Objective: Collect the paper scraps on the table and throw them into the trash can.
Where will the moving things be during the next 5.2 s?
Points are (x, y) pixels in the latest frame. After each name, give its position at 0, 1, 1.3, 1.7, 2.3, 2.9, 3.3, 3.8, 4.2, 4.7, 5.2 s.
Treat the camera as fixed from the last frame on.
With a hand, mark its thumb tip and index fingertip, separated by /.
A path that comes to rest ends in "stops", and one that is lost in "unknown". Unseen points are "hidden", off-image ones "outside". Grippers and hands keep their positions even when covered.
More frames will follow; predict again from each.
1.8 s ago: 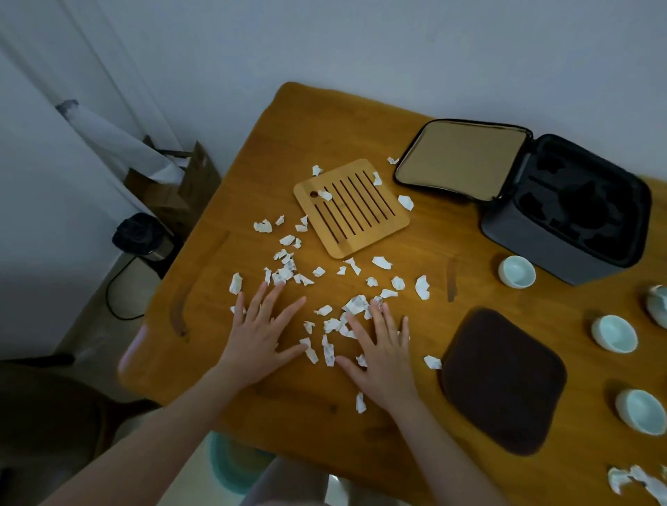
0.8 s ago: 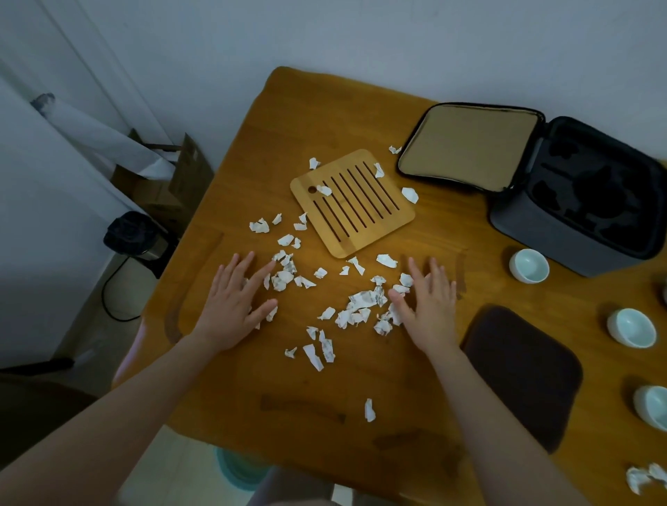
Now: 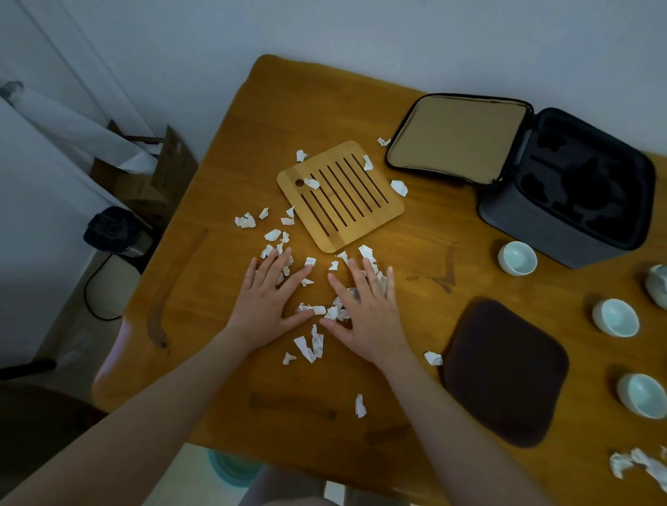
bunch of white paper scraps: (281, 266) (289, 281) (297, 267) (297, 278) (305, 270) (329, 276) (400, 349) (508, 491) outside outside (435, 481)
bunch of white paper scraps: (344, 299) (339, 299) (343, 285) (351, 280) (361, 296) (423, 307) (483, 364) (545, 496) outside outside (469, 495)
left hand: (314, 310)/(308, 264) (310, 314)/(305, 273) (312, 287)/(305, 252) (307, 280)/(300, 269) (307, 270)/(299, 267) (330, 272)/(328, 300) (407, 354)/(413, 386) outside outside outside (440, 487)/(450, 488)
right hand: (321, 313)/(333, 272) (324, 298)/(339, 267) (323, 287)/(342, 255) (340, 279)/(343, 263) (336, 293)/(341, 301) (419, 293)/(423, 324) (514, 354)/(507, 388) outside outside outside (486, 496)/(484, 495)

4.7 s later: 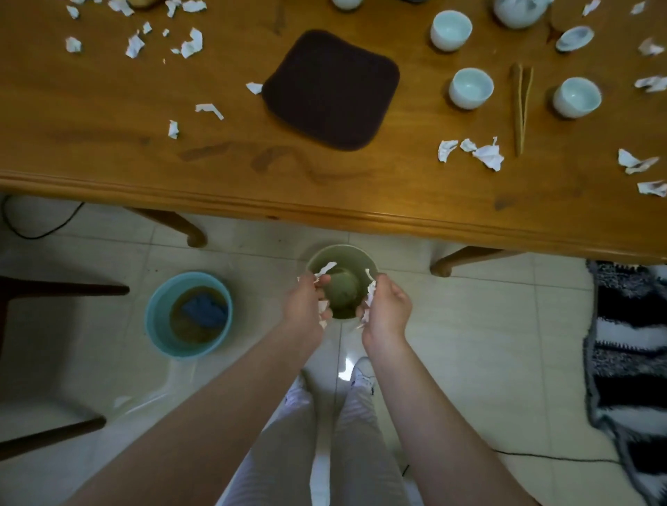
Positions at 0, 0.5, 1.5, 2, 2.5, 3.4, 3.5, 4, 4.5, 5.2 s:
bunch of white paper scraps: (322, 290) (338, 286) (336, 282) (336, 282) hidden hidden hidden hidden hidden hidden
bunch of white paper scraps: (369, 297) (372, 292) (346, 284) (346, 284) hidden hidden hidden hidden hidden hidden
handful of white paper scraps: (191, 44) (191, 44) (191, 44) (191, 44) (191, 44) (191, 44) (191, 44) (191, 44) (191, 44) (180, 67)
left hand: (314, 279)/(328, 280) (335, 278)/(344, 276) (317, 276)/(326, 275) (293, 270)/(308, 271) (189, 250)/(205, 245) (117, 64)/(98, 42) (151, 94)/(138, 53) (188, 117)/(206, 82) (159, 77)/(139, 25) (110, 43)/outside
right hand: (374, 285)/(375, 292) (379, 278)/(373, 272) (389, 262)/(367, 267) (385, 259)/(363, 263) (281, 233)/(261, 241) (196, 69)/(200, 51) (211, 86)/(217, 57) (202, 105)/(232, 83) (202, 100)/(200, 91) (139, 76)/(176, 37)

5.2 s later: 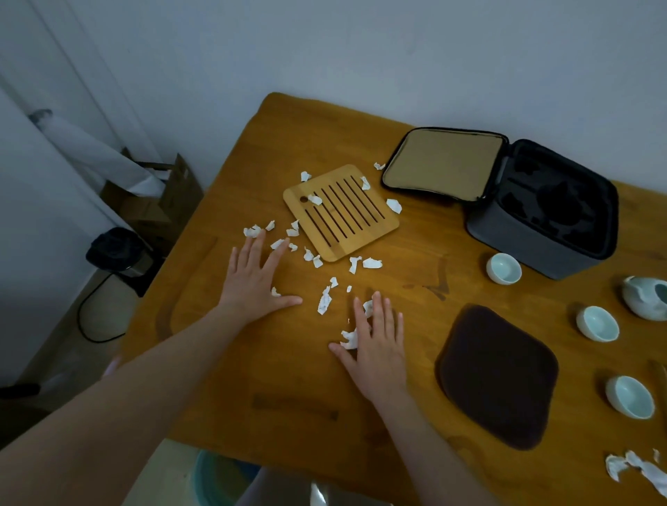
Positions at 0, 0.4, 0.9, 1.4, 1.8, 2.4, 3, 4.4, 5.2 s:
handful of white paper scraps: (273, 245) (279, 248) (306, 266) (305, 283) (302, 281) (285, 265) (297, 282) (301, 290) (295, 295)
handful of white paper scraps: (357, 322) (339, 286) (330, 274) (328, 281) (324, 286) (340, 288) (368, 290) (351, 313) (379, 341)
left hand: (304, 298)/(285, 236) (302, 265)/(281, 211) (313, 278)/(312, 256) (310, 281)/(316, 267) (308, 271)/(303, 273) (291, 251)/(284, 265) (296, 276)/(299, 273) (301, 287)/(293, 299) (312, 286)/(296, 296)
right hand: (329, 338)/(360, 298) (320, 292)/(351, 262) (300, 285)/(324, 263) (313, 287)/(316, 275) (314, 287)/(319, 282) (331, 266)/(332, 291) (357, 275)/(355, 296) (338, 303)/(341, 301) (365, 327)/(364, 326)

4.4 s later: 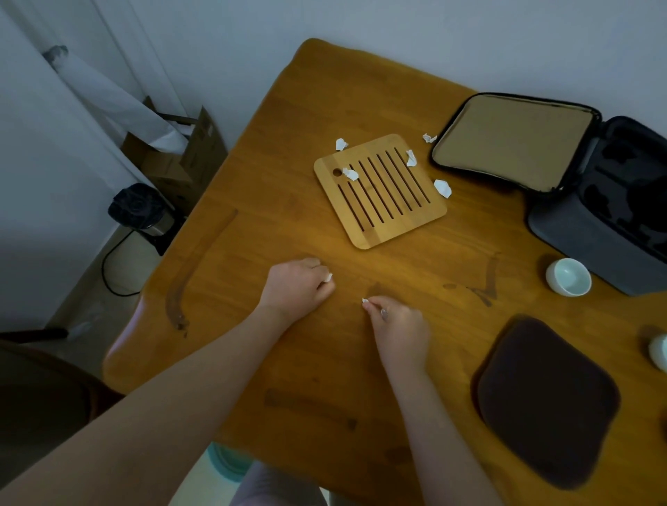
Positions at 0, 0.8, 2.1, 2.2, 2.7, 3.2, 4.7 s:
handful of white paper scraps: (325, 278) (318, 280) (305, 311) (317, 327) (362, 380) (403, 478) (406, 440)
handful of white paper scraps: (379, 310) (409, 343) (381, 295) (378, 292) (438, 401) outside (416, 447)
left hand: (326, 276)/(316, 289) (339, 275)/(320, 285) (314, 306)/(318, 343) (326, 330)/(332, 370) (403, 432)/(422, 458) outside (442, 493)/(437, 484)
right hand: (366, 299)/(370, 296) (395, 330)/(394, 327) (404, 325)/(398, 321) (406, 326)/(402, 326) (501, 453)/(482, 455) outside (480, 492)/(467, 490)

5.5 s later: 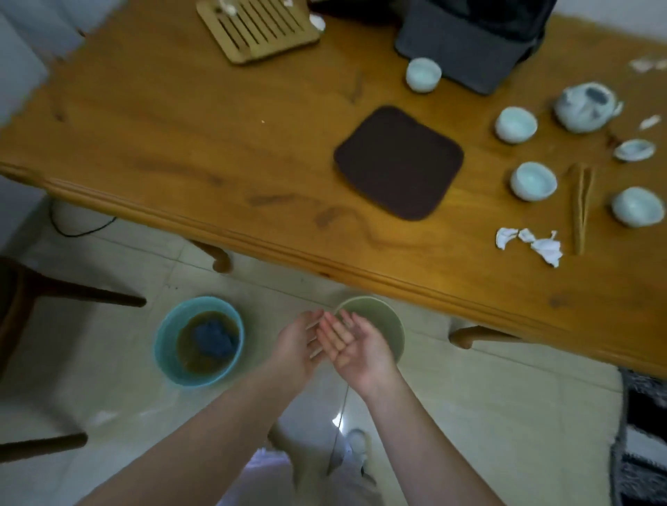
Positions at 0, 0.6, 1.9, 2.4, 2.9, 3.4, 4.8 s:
oblong white paper scrap: (228, 8) (228, 8) (238, 18) (231, 12) (223, 7) (216, 5) hidden
narrow white paper scrap: (289, 3) (289, 3) (289, 3) (289, 3) outside (277, 21) (279, 26)
left hand: (321, 317)/(332, 318) (192, 147)/(214, 143) (234, 3)/(243, 13) outside outside outside outside
right hand: (347, 316)/(335, 313) (242, 116)/(230, 112) (283, 24)/(277, 19) (254, 19)/(266, 8) (288, 6)/outside (285, 32)/(278, 22) (324, 14)/(327, 14)

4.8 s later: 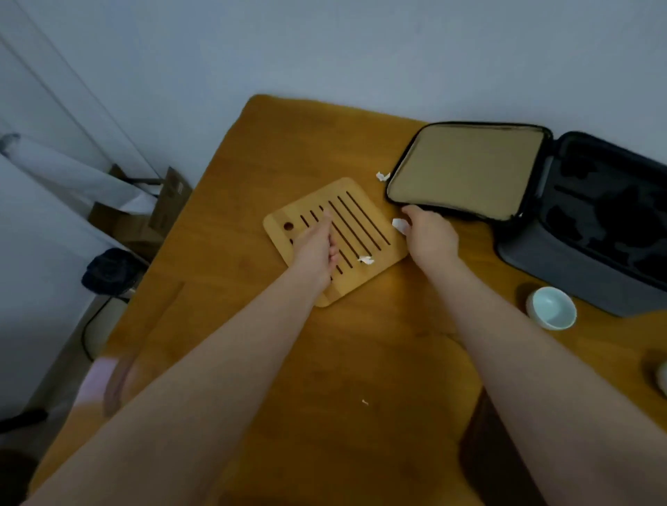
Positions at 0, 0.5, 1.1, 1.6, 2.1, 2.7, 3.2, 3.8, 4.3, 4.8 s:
narrow white paper scrap: (366, 260) (369, 278) (360, 270) hidden hidden hidden hidden hidden hidden outside
wide white paper scrap: (400, 225) (410, 222) (382, 257) hidden hidden hidden hidden hidden hidden (371, 504)
small twisted paper scrap: (382, 176) (382, 176) (382, 176) (382, 176) (382, 176) (373, 176) (359, 221) hidden hidden outside
tiny paper sliver: (365, 402) (365, 402) (365, 402) (365, 402) (365, 402) (365, 402) (365, 402) (365, 402) (383, 453) outside
left hand: (327, 212)/(328, 232) (377, 255)/(354, 240) (362, 244)/(348, 253) (336, 252)/(338, 268) (314, 188)/(306, 215) (342, 214)/(330, 235) (332, 217)/(344, 243) (305, 331)/(318, 361) (314, 414)/(329, 443) (364, 472)/(382, 503)
right hand: (408, 218)/(408, 210) (415, 221)/(416, 223) (387, 257)/(376, 264) (337, 278)/(335, 268) (388, 217)/(383, 200) (385, 173)/(385, 184) (364, 227)/(363, 229) (369, 379)/(365, 367) (372, 406)/(363, 396) (460, 468)/(452, 493)

